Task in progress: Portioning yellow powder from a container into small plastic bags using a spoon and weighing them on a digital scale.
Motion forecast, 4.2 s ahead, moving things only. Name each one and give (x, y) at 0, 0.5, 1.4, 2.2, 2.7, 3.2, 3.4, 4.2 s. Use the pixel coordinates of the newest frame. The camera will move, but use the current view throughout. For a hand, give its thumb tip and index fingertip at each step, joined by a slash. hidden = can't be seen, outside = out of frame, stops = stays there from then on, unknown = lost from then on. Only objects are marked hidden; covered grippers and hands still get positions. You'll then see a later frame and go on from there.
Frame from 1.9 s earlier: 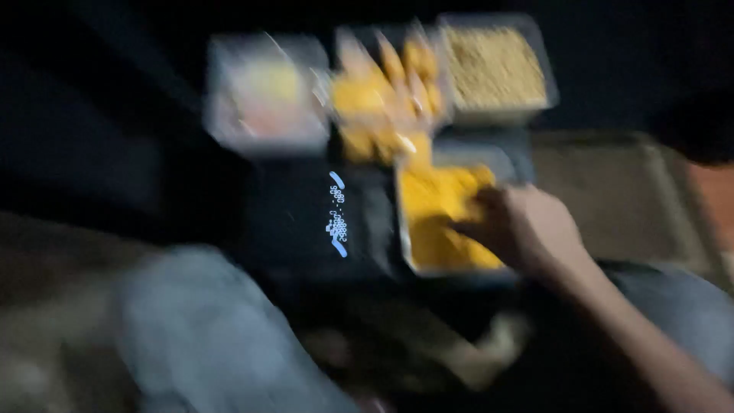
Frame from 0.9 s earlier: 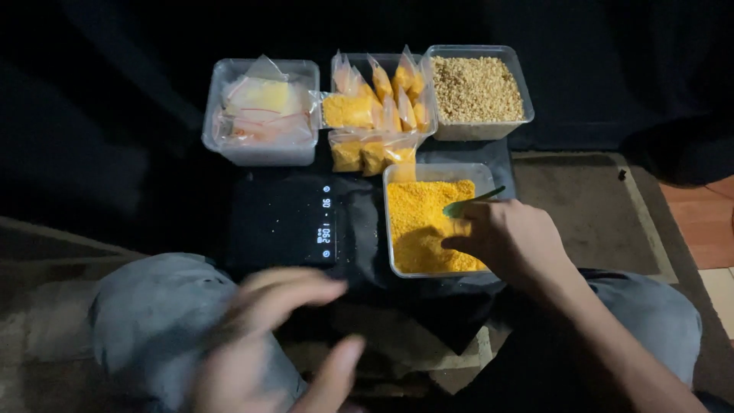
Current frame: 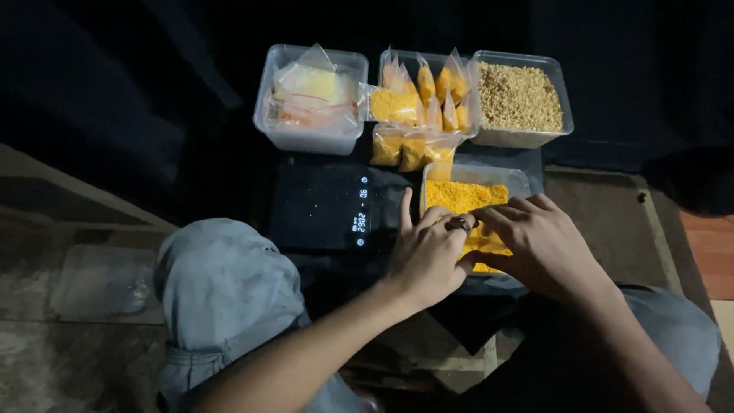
small clear plastic bag: (479, 236) (489, 225) (492, 228) (491, 228) (489, 235) (486, 228) (486, 232) (462, 218)
left hand: (477, 258)/(467, 232) (472, 248)/(466, 220) (461, 233)/(468, 223) (465, 237)/(464, 229) (463, 235)/(460, 234) (475, 222)/(466, 224) (484, 228)/(473, 226) (502, 231)/(474, 211)
right hand: (475, 264)/(481, 227) (507, 248)/(503, 204) (509, 241)/(507, 218) (515, 228)/(508, 216) (508, 229)/(514, 225) (500, 243)/(502, 204) (492, 235)/(492, 224) (498, 233)/(497, 208)

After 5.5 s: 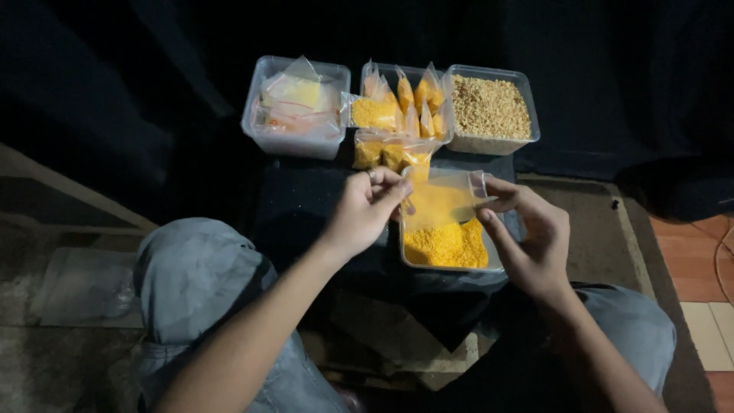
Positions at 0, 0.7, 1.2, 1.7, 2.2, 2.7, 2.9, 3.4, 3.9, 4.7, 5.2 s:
small green plastic spoon: (475, 208) (475, 208) (475, 208) (475, 208) (475, 208) (483, 216) (484, 207) (466, 223) (494, 211) (493, 222) (503, 216)
small clear plastic bag: (443, 200) (432, 224) (441, 219) (428, 218) (425, 206) (404, 184) (405, 186) (401, 190) (429, 199) (433, 217) (421, 201)
left hand: (414, 182)/(414, 189) (437, 200)/(421, 196) (437, 212)/(446, 185) (444, 232)/(444, 184) (408, 213)/(408, 199) (399, 187)/(403, 205) (405, 198)/(406, 204) (399, 179)/(415, 200) (427, 191)/(427, 207) (464, 235)/(447, 207) (449, 217)/(425, 185)
right hand: (477, 210)/(475, 210) (425, 241)/(432, 204) (427, 238)/(436, 210) (432, 243)/(435, 207) (481, 220)/(491, 170) (475, 210)/(473, 204) (476, 206)/(468, 205) (469, 206)/(460, 216) (504, 190)/(490, 197) (491, 209)/(479, 204) (510, 202)/(501, 202)

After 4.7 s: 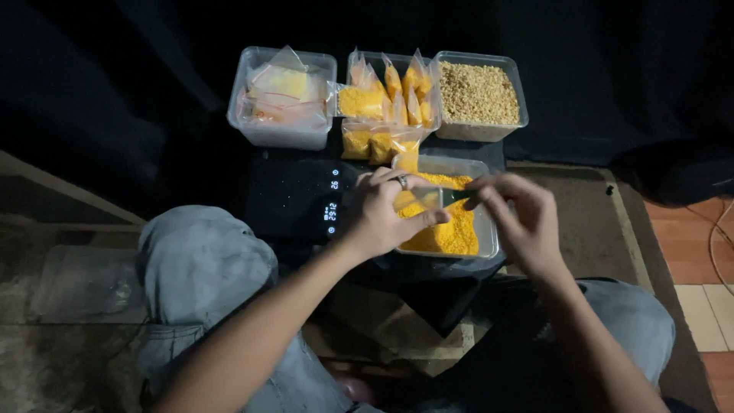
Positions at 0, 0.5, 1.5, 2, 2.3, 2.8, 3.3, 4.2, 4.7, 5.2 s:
small green plastic spoon: (460, 195) (477, 192) (450, 193) (437, 214) (437, 220) (493, 179) (487, 185) (430, 208) (458, 211) (488, 200)
small clear plastic bag: (420, 202) (408, 185) (422, 198) (403, 179) (409, 196) (430, 191) (426, 198) (423, 182) (435, 179) (431, 193)
left hand: (450, 219)/(434, 191) (435, 201)/(411, 170) (441, 219)/(418, 190) (431, 194)/(409, 167) (428, 185)/(411, 174) (453, 202)/(434, 187) (452, 207)/(434, 186) (429, 209)/(412, 177) (432, 212)/(424, 186) (451, 222)/(440, 171)
right hand: (477, 191)/(466, 187) (497, 185)/(488, 185) (490, 183)/(476, 183) (465, 207)/(455, 202) (448, 212)/(439, 212) (518, 169)/(505, 169) (514, 178)/(502, 181) (434, 208)/(436, 205) (445, 201)/(451, 184) (445, 196)/(460, 194)

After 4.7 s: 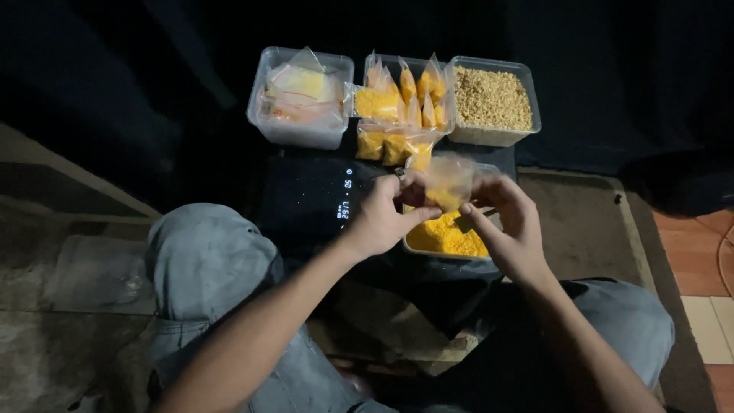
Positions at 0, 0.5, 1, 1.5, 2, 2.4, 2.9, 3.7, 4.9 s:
small green plastic spoon: (478, 213) (488, 211) (480, 219) (473, 224) (470, 214) (466, 206) (482, 196) hidden (493, 193)
small clear plastic bag: (447, 184) (443, 196) (399, 167) (385, 202) (446, 241) (427, 213) (440, 210) (434, 208) (443, 207)
left hand: (443, 215)/(436, 190) (462, 225)/(453, 176) (422, 180)/(411, 160) (426, 211)/(405, 170) (458, 260)/(459, 222) (453, 223)/(452, 182) (453, 223)/(450, 176) (449, 221)/(446, 170) (462, 220)/(453, 173)
right hand: (457, 205)/(463, 188) (456, 201)/(472, 198) (445, 207)/(453, 182) (482, 218)/(486, 219) (461, 218)/(460, 216) (476, 206)/(479, 207) (496, 193)/(495, 191) (453, 217)/(453, 212) (510, 191)/(509, 192)

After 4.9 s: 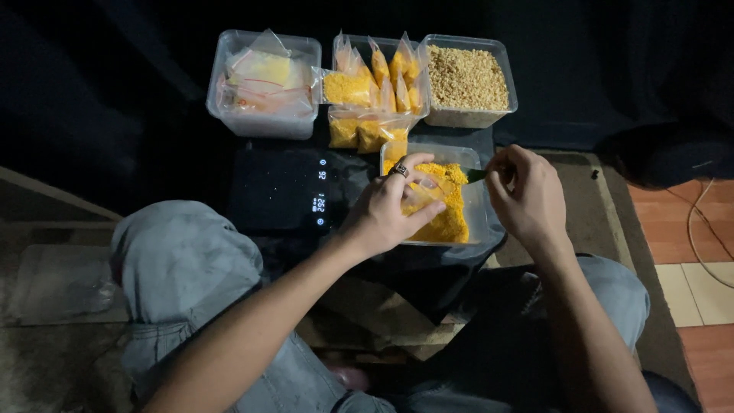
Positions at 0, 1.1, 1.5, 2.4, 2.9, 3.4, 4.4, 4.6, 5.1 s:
small green plastic spoon: (474, 176) (473, 170) (442, 194) (447, 178) (452, 183) (457, 187) (445, 186) (438, 198) (475, 173)
small clear plastic bag: (423, 194) (417, 195) (411, 187) (419, 193) (405, 183) (402, 190) (406, 189) (406, 190) (413, 190)
left hand: (443, 206)/(432, 158) (438, 209)/(428, 161) (431, 199)/(418, 152) (439, 211)/(425, 149) (429, 186)/(405, 136) (423, 197)/(398, 127) (425, 197)/(408, 131) (425, 201)/(407, 132) (429, 204)/(413, 133)
right hand: (491, 173)/(490, 174) (493, 164)/(499, 163) (439, 193)/(436, 193) (479, 172)/(471, 170) (439, 201)/(437, 201) (476, 178)/(466, 179) (463, 186)/(455, 183) (434, 201)/(432, 201) (504, 167)/(485, 160)

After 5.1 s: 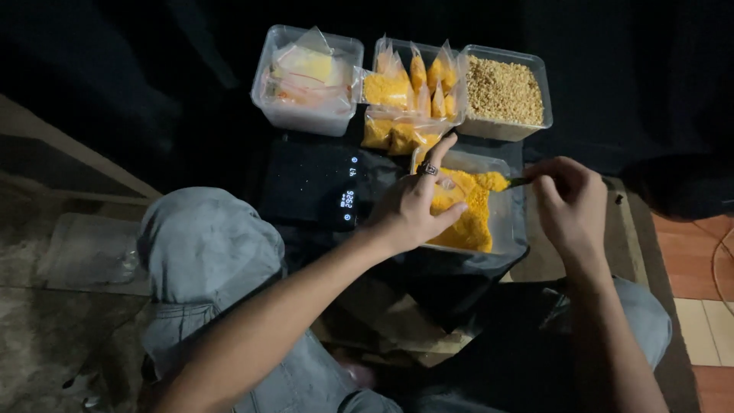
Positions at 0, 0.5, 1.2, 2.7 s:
small green plastic spoon: (510, 182) (507, 170) (480, 196) (474, 212)
small clear plastic bag: (448, 193) (445, 188) (432, 186) (446, 191)
left hand: (463, 208)/(455, 137) (458, 200)/(447, 137) (462, 192)/(435, 169) (458, 195)/(457, 139)
right hand: (541, 179)/(521, 170) (537, 172)/(525, 168) (498, 189)/(489, 191) (485, 203)/(477, 201)

